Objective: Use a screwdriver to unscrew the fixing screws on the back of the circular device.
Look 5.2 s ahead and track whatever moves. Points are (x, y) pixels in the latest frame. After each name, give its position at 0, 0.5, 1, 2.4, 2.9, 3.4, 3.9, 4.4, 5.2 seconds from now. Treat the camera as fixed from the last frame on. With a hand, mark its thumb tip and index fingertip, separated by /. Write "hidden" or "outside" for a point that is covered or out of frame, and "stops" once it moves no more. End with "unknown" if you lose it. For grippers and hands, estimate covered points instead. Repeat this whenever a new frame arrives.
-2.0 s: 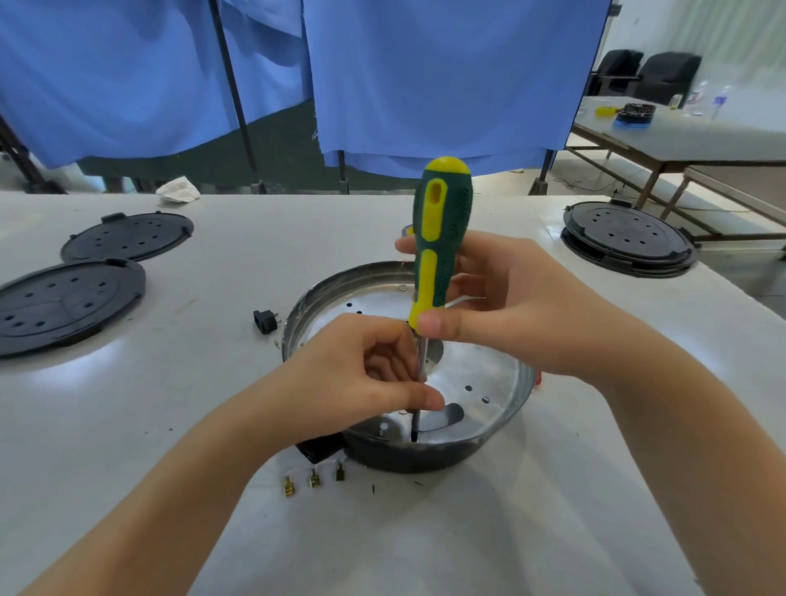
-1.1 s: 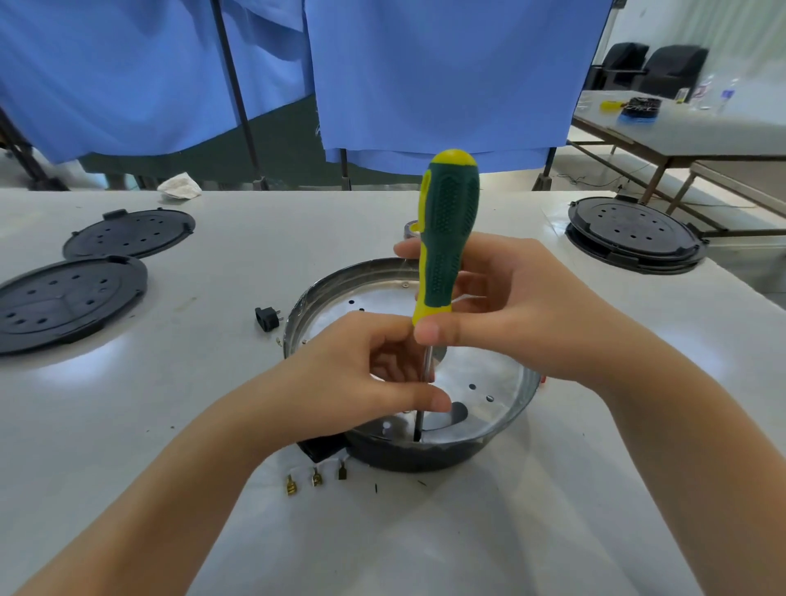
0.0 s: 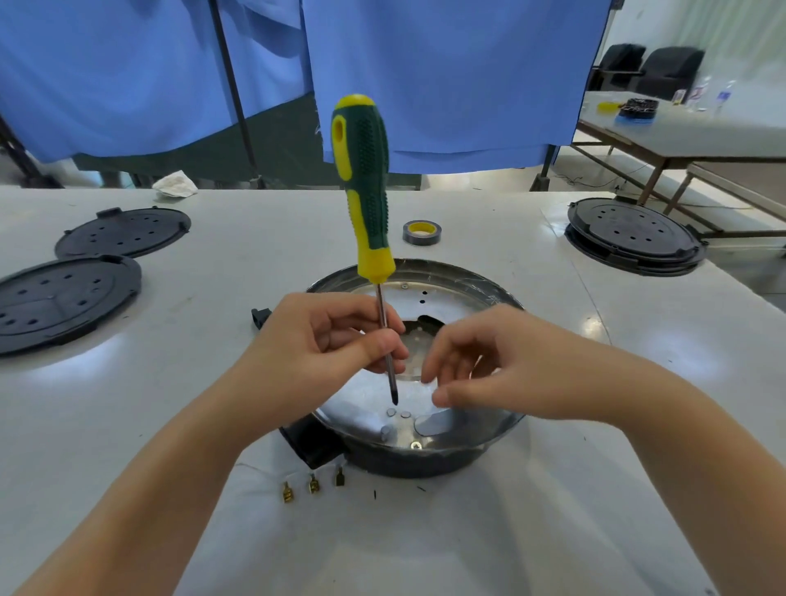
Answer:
green and yellow screwdriver: (372, 234) (360, 246) (357, 245) (385, 231) (406, 259) (427, 279) (467, 259) (444, 249) (406, 242)
round metal cooker base: (409, 366) (409, 366) (409, 366) (409, 366) (409, 366) (409, 366) (409, 366) (456, 387) (458, 388)
long silver screw: (416, 446) hidden hidden (536, 325) hidden hidden hidden hidden hidden
left hand: (399, 336)/(408, 330) (380, 337)/(392, 327) (380, 336)/(392, 324) (395, 333)/(409, 320) (411, 357)/(426, 345) (436, 368)/(433, 352) (301, 289)/(279, 258) (327, 339)/(336, 335) (335, 333)/(345, 334)
right hand: (424, 399)/(418, 385) (401, 434)/(399, 441) (404, 425)/(420, 429) (529, 314)/(530, 301) (559, 349)/(561, 343) (424, 297)/(423, 242) (456, 246)/(445, 236) (427, 232)/(427, 225) (389, 227)/(389, 222)

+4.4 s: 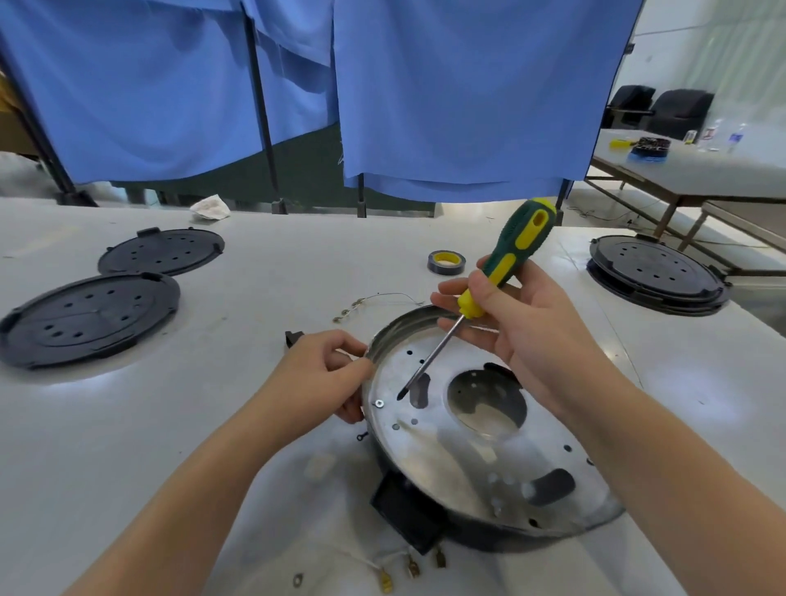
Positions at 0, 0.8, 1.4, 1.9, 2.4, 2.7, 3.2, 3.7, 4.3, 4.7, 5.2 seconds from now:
green and yellow screwdriver: (486, 285) (449, 277) (432, 279) (415, 278) (381, 278) (392, 276) (396, 278) (403, 278) (407, 279) (391, 275) (405, 274)
left hand: (363, 366)/(371, 362) (371, 360)/(381, 362) (369, 360)/(382, 362) (368, 359)/(379, 361) (368, 358)/(382, 360) (372, 354)/(381, 352) (387, 358)/(405, 351) (400, 364)/(405, 355) (420, 369)/(397, 363) (387, 357)/(403, 348) (413, 363)/(397, 349)
right hand: (471, 269)/(470, 262) (433, 262)/(433, 257) (410, 271)/(415, 258) (381, 287)/(397, 255) (364, 304)/(351, 282) (376, 298)/(361, 277) (384, 293)/(358, 259) (382, 277)/(400, 252) (384, 287)/(394, 244) (388, 278)/(368, 245) (384, 284)/(395, 244)

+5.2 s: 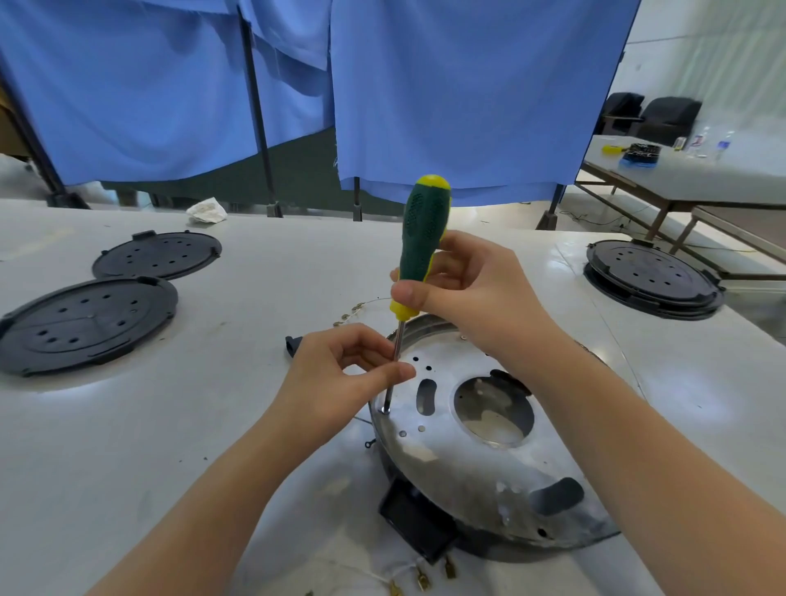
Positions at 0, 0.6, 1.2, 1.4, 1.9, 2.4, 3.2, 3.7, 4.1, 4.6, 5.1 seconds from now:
green and yellow screwdriver: (410, 280) (427, 287) (396, 285) (393, 284) (423, 289) (399, 283) (409, 284) stops
left hand: (418, 369)/(402, 355) (417, 374)/(412, 359) (420, 373)/(414, 355) (398, 366)/(420, 356) (417, 378)/(410, 360) (413, 375)/(397, 360) (410, 367)/(406, 357) (417, 375)/(392, 365) (411, 371)/(403, 361) (409, 369)/(401, 360) (400, 360)/(413, 356)
right hand: (391, 290)/(401, 250) (379, 294)/(382, 241) (392, 304)/(374, 264) (398, 302)/(366, 255) (379, 303)/(379, 246) (383, 300)/(379, 251) (372, 286)/(383, 257) (366, 298)/(384, 245) (376, 300)/(391, 252) (381, 297)/(387, 248) (385, 296)/(383, 243)

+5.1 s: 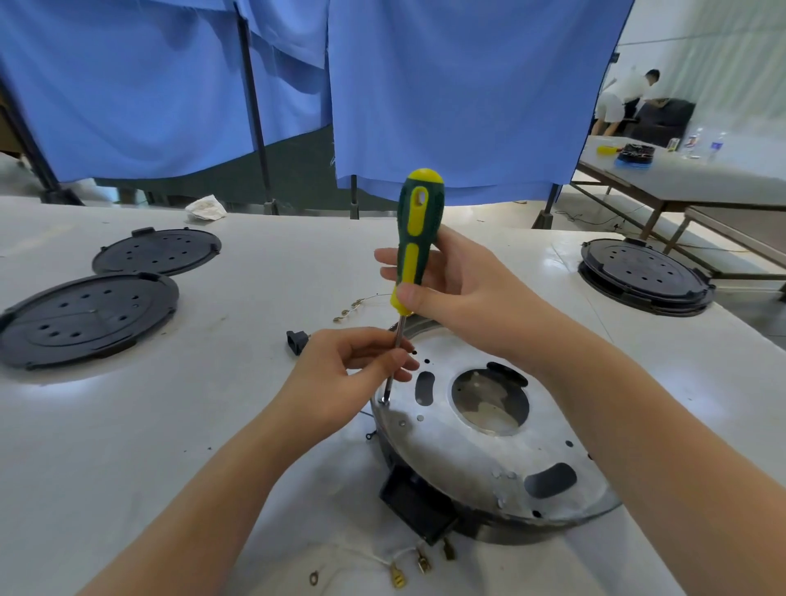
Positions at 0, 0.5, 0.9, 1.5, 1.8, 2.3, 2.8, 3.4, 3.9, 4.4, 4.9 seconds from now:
green and yellow screwdriver: (409, 275) (406, 275) (419, 278) (413, 274) (404, 270) (344, 248) (327, 246) (353, 243) (393, 248) (429, 240) (493, 235)
long silver screw: (386, 403) (386, 403) (386, 403) (386, 403) (386, 403) (386, 403) (383, 392) (609, 319) (630, 418) (634, 417) hidden
left hand: (401, 352)/(414, 348) (415, 358)/(408, 347) (412, 364)/(409, 351) (395, 354)/(420, 344) (403, 358)/(407, 350) (382, 331)/(385, 321) (369, 324)/(371, 315) (374, 328)/(383, 318) (408, 332)/(415, 318) (440, 325)/(445, 314) (494, 309)/(494, 302)
right hand: (387, 289)/(385, 237) (383, 288)/(398, 252) (376, 289)/(388, 238) (403, 300)/(396, 231) (398, 302)/(386, 242) (409, 378)/(393, 357) (380, 386)/(387, 386) (581, 298)/(577, 306) (620, 403)/(620, 412) (622, 343)/(618, 344) (483, 217)/(486, 220)

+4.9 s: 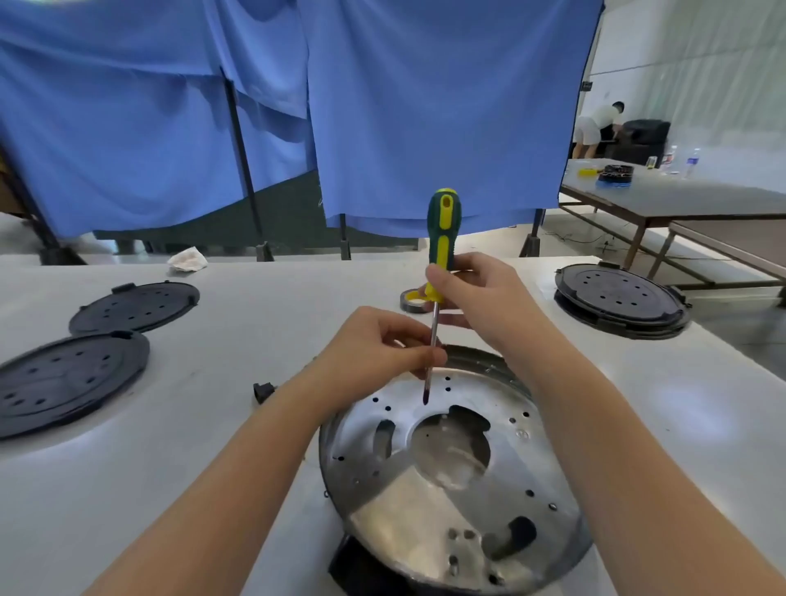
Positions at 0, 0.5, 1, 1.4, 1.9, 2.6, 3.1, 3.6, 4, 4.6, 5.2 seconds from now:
green and yellow screwdriver: (437, 280) (468, 283) (463, 292) (468, 290) (470, 289) (450, 288) (443, 287) (442, 285) (436, 290) stops
round metal cooker base: (452, 467) (448, 462) (455, 483) (455, 485) (457, 486) (446, 484) stops
left hand: (445, 354)/(444, 346) (410, 371)/(422, 325) (422, 365)/(440, 348) (425, 351)/(445, 339) (432, 358)/(452, 332) (432, 354)/(452, 345) (432, 354)/(446, 353) (434, 354)/(447, 348) (418, 346)/(442, 334) (429, 350)/(441, 349) (433, 350)/(445, 340)
right hand: (426, 264)/(431, 266) (449, 286)/(458, 272) (451, 289)/(455, 275) (454, 286)/(459, 273) (454, 282)/(460, 274) (420, 292)/(448, 273) (420, 289)/(442, 272) (432, 281)/(432, 266) (416, 296)/(431, 276) (430, 294)/(414, 273) (433, 294)/(422, 258)

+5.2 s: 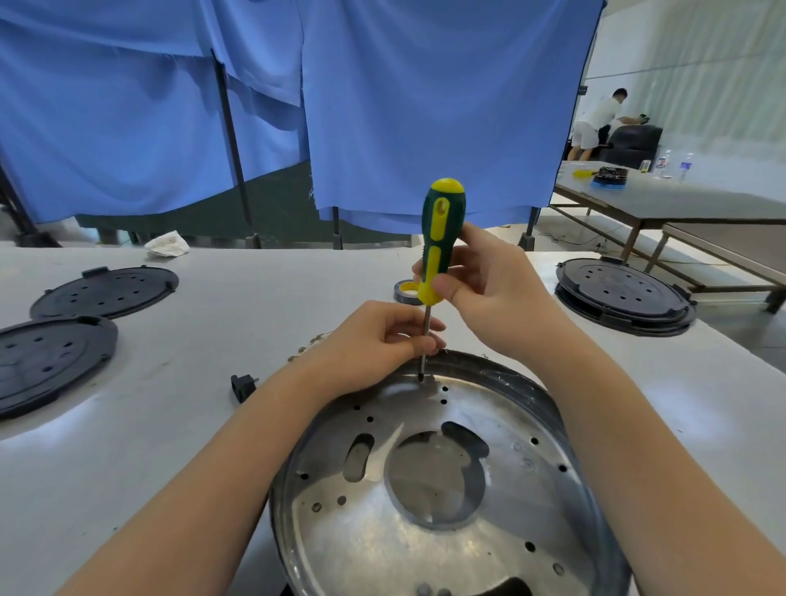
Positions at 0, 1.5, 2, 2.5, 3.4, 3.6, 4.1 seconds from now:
right hand: (434, 276)/(423, 235) (444, 272)/(425, 234) (410, 281)/(424, 255) (429, 274)/(421, 239) (419, 275)/(422, 252) (423, 274)/(419, 246) (432, 276)/(426, 236)

